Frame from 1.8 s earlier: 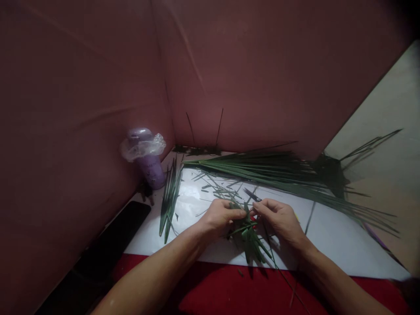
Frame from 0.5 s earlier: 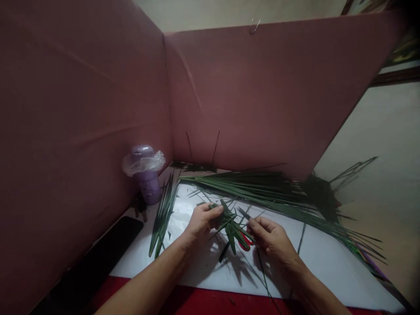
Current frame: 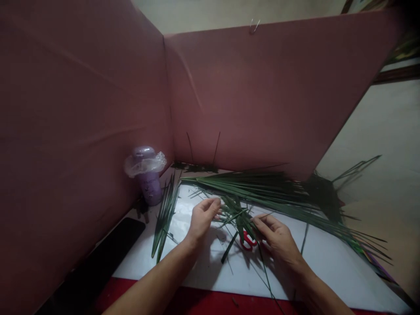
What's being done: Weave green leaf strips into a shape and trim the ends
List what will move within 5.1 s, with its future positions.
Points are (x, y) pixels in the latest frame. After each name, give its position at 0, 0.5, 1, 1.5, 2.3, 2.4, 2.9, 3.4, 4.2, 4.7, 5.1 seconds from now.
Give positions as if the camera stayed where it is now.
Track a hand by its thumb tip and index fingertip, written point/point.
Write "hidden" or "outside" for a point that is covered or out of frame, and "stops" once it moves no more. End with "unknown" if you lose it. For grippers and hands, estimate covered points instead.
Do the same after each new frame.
left hand: (221, 200)/(222, 202) (245, 225)/(244, 231) (240, 224)/(240, 223) (239, 224)/(239, 223) (239, 226)/(241, 224) (241, 231)/(243, 225) (241, 234)/(244, 225) (243, 231)/(243, 225) (243, 231)/(245, 225) (238, 231)/(235, 227) (242, 231)/(242, 226)
right hand: (253, 219)/(252, 222) (255, 217)/(255, 219) (246, 224)/(245, 226) (246, 223)/(247, 227) (244, 223)/(244, 231) (243, 224)/(244, 231) (244, 226)/(244, 230) (243, 228)/(247, 224) (245, 227)/(251, 222) (248, 224)/(253, 218) (243, 226)/(243, 226)

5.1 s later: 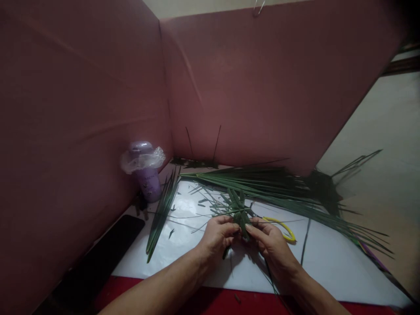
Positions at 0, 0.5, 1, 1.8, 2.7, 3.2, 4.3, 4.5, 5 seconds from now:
left hand: (244, 228)/(244, 223) (246, 227)/(246, 224) (246, 230)/(246, 226) (246, 231)/(246, 228) (244, 226)/(243, 228) (244, 226)/(239, 231) (236, 217)/(233, 212) stops
right hand: (245, 223)/(245, 222) (245, 225)/(245, 223) (244, 230)/(241, 218) (244, 232)/(243, 223) (245, 226)/(242, 221) (245, 225)/(241, 217) (246, 226)/(245, 226) (246, 225)/(244, 229) (247, 222)/(246, 236)

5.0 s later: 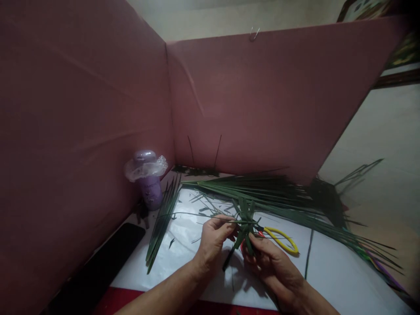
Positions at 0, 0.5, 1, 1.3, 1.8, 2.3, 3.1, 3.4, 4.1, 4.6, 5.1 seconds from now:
right hand: (248, 232)/(248, 246) (250, 237)/(245, 228) (248, 239)/(244, 231) (248, 239)/(241, 229) (248, 240)/(244, 235) (247, 244)/(238, 238) (262, 237)/(254, 227) (262, 237)/(254, 229) (264, 240)/(256, 231) (264, 243)/(257, 235) (269, 239)/(264, 235)

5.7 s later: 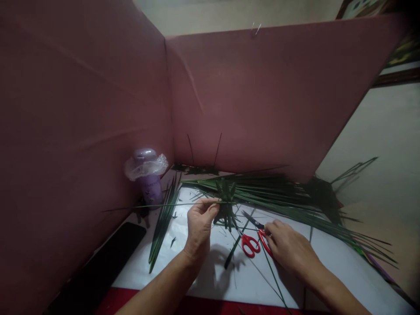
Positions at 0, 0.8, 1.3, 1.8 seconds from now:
woven green leaf figure: (226, 205) (231, 205) (233, 212) (236, 215)
large red and yellow scissors: (264, 231) (286, 238) (283, 238) (277, 237)
left hand: (221, 205)/(219, 202) (225, 207)/(223, 205) (230, 211)/(225, 211) (233, 212)/(228, 213)
right hand: (272, 232)/(269, 238) (292, 239)/(274, 227) unknown

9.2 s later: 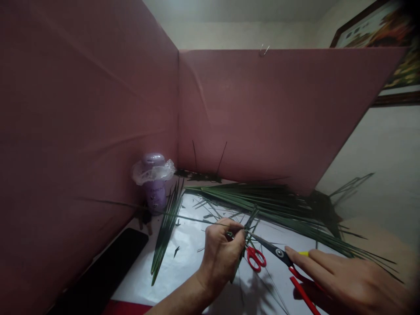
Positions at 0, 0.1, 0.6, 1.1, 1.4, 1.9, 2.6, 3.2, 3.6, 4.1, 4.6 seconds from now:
woven green leaf figure: (248, 231) (249, 230) (249, 230) (246, 230) (250, 240) (252, 247) (254, 248) (254, 246) (253, 242) (251, 234) (250, 235)
large red and yellow scissors: (292, 264) (292, 264) (284, 265) (277, 266) (273, 266) stops
left hand: (242, 231)/(248, 232) (242, 232)/(248, 232) (243, 232)/(247, 232) (242, 227)/(240, 227) (244, 237)/(245, 235) (250, 243)/(252, 242) (252, 242)/(252, 241) (255, 240)/(252, 243) (253, 240)/(250, 236) (248, 234)/(245, 230) (247, 234)/(245, 231)

